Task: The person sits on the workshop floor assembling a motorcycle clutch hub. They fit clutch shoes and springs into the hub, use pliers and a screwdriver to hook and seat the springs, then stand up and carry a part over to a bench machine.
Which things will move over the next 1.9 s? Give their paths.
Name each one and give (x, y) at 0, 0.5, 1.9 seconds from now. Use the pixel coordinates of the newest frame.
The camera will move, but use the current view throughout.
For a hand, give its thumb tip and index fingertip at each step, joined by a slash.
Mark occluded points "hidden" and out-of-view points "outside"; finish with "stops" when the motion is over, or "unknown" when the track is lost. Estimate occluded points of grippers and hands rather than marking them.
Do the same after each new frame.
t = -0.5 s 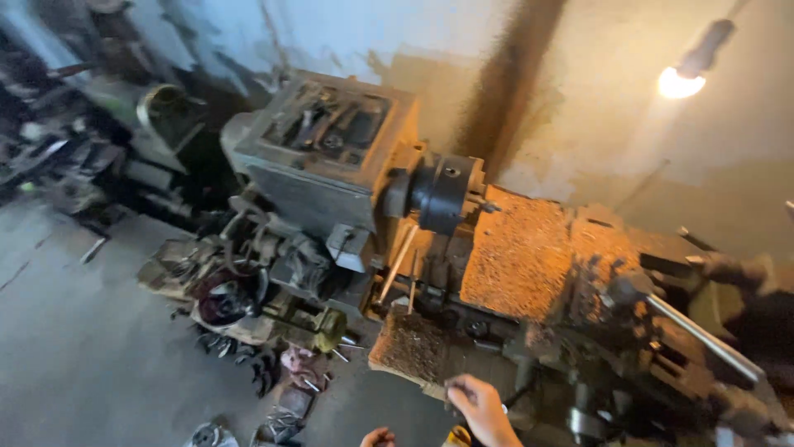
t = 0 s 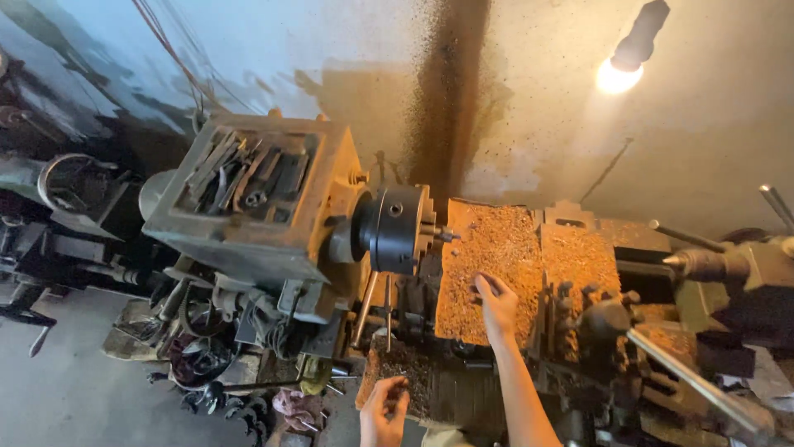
small cylindrical metal bushing: (478, 292) (486, 252) (283, 178)
left hand: (402, 393)/(400, 379) (441, 240)/(418, 211) (441, 217)/(431, 197)
right hand: (482, 279)/(478, 273) (487, 256)/(484, 246) (301, 192)/(308, 171)

